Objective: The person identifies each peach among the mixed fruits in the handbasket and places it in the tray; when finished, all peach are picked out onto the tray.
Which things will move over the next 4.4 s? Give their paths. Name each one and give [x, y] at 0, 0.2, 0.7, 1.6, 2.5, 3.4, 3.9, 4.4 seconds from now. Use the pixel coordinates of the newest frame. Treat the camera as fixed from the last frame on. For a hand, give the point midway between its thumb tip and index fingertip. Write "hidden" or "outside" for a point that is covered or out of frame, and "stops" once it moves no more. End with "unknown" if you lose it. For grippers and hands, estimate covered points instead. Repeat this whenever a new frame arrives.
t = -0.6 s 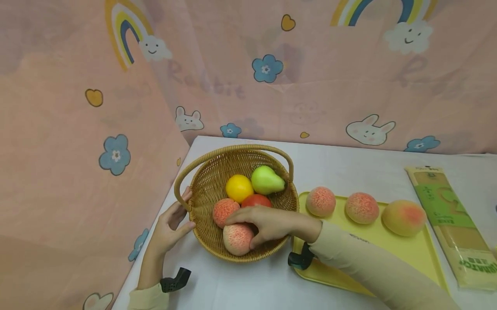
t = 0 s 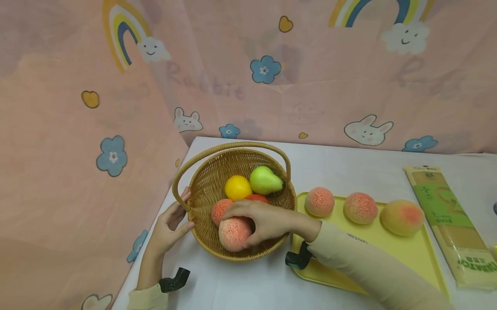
pale speckled peach: [235, 233] [237, 226] [278, 216] [365, 248] [370, 256] [368, 260] [368, 260] hidden
right hand: [239, 232] [240, 225] [283, 215] [371, 244] [376, 248] [343, 220] [283, 189] [236, 179]

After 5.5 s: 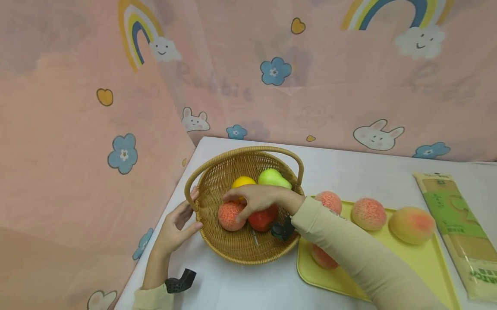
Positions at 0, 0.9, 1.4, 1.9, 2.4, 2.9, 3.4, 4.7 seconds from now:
pink-orange speckled peach: [231, 216] [231, 218] [231, 218] [231, 219] [224, 212] [224, 202] [267, 207] [432, 259]
right hand: [236, 209] [239, 212] [238, 214] [237, 218] [233, 211] [235, 199] [279, 204] [445, 255]

